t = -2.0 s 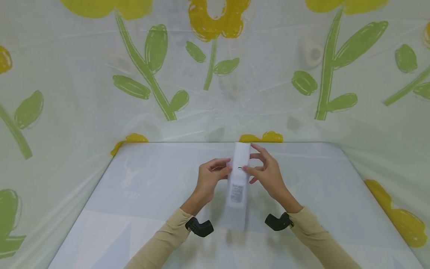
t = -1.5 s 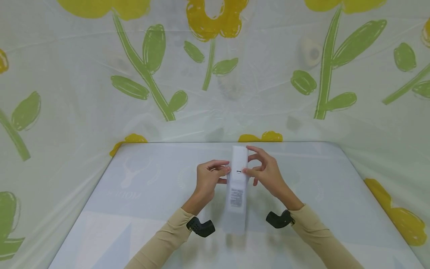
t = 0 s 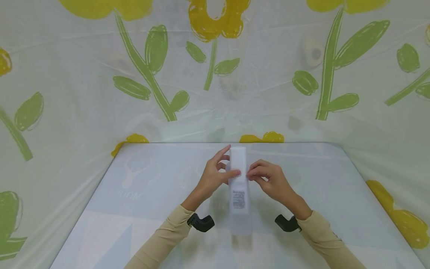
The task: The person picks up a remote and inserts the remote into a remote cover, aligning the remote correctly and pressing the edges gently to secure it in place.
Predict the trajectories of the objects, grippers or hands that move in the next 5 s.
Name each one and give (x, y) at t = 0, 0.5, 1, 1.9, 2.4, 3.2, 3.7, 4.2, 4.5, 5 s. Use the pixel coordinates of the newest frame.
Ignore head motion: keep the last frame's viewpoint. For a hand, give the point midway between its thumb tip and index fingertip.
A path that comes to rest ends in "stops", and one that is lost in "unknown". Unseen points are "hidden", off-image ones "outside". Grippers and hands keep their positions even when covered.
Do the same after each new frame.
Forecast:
translucent remote cover: (239, 198) (237, 198) (240, 196) (242, 199) (238, 196) (239, 195) (236, 192) (238, 192) (237, 190) (235, 187)
left hand: (234, 158) (233, 160) (231, 159) (229, 168) (229, 166) (235, 170) (234, 168) (235, 166) (234, 165) (230, 163)
right hand: (248, 178) (246, 178) (242, 166) (241, 161) (240, 159) (244, 158) (246, 156) (246, 158) stops

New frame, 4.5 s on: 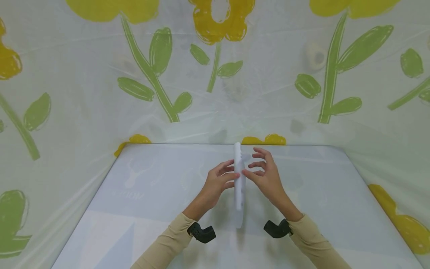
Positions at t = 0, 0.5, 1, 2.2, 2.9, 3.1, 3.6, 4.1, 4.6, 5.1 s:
white remote control: (239, 176) (238, 175) (241, 176) (239, 182) (242, 186) (238, 185) (237, 185) (237, 188) (241, 189) (237, 183)
translucent remote cover: (239, 192) (237, 189) (239, 189) (240, 196) (243, 199) (238, 198) (237, 199) (237, 202) (243, 202) (237, 195)
left hand: (236, 167) (232, 165) (230, 168) (228, 170) (229, 171) (228, 166) (231, 164) (231, 166) (233, 168) (226, 163)
right hand: (247, 160) (249, 162) (249, 161) (240, 165) (242, 169) (240, 169) (245, 171) (244, 172) (247, 170) (247, 163)

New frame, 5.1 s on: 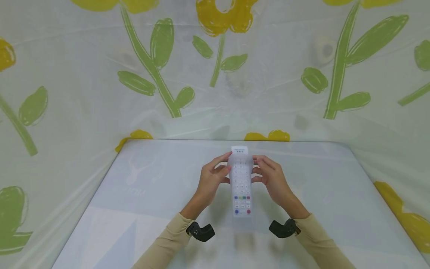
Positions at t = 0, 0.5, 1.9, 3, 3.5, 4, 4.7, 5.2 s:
white remote control: (241, 181) (242, 185) (241, 188) (248, 194) (239, 186) (238, 186) (244, 188) (244, 187)
translucent remote cover: (242, 194) (241, 197) (241, 198) (250, 205) (237, 195) (236, 195) (244, 197) (246, 197)
left hand: (230, 161) (231, 167) (236, 165) (242, 169) (236, 162) (235, 163) (233, 163) (233, 167)
right hand: (252, 160) (246, 165) (253, 172) (254, 170) (249, 170) stops

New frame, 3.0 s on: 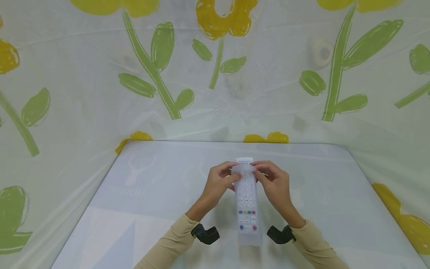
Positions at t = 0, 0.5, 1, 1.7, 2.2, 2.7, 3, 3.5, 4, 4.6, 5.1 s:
white remote control: (247, 194) (238, 186) (237, 186) (242, 189) (243, 187) (244, 183) (243, 185) (243, 190) (241, 193) (239, 194) (236, 187)
translucent remote cover: (248, 205) (236, 195) (235, 195) (243, 197) (244, 197) (244, 194) (243, 195) (244, 200) (241, 202) (239, 202) (236, 196)
left hand: (240, 170) (234, 162) (233, 163) (232, 164) (232, 167) (232, 166) (233, 167) (232, 168) (230, 170) (230, 167) (232, 160)
right hand: (253, 171) (247, 171) (244, 172) (243, 173) (245, 171) (249, 163) (247, 163) (245, 164) (241, 166) (241, 168) (245, 168)

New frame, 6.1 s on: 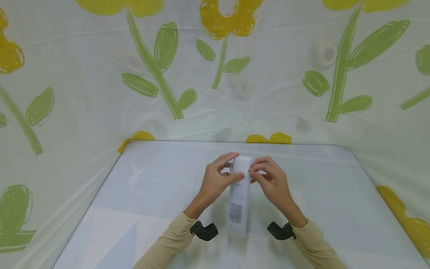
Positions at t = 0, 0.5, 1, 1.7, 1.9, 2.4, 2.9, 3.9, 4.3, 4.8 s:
translucent remote cover: (238, 199) (241, 199) (244, 198) (246, 200) (247, 200) (247, 200) (245, 198) (238, 198) (240, 196) (245, 195)
right hand: (249, 175) (249, 165) (251, 163) (245, 167) (246, 167) (247, 166) (250, 166) (251, 175) (251, 167) (251, 164)

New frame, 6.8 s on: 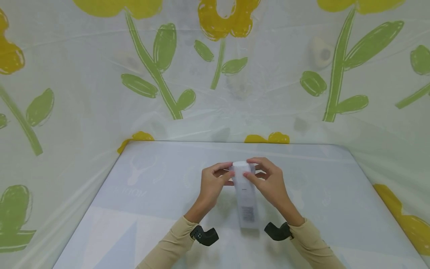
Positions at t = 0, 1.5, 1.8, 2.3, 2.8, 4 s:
translucent remote cover: (247, 197) (242, 197) (243, 197) (240, 194) stops

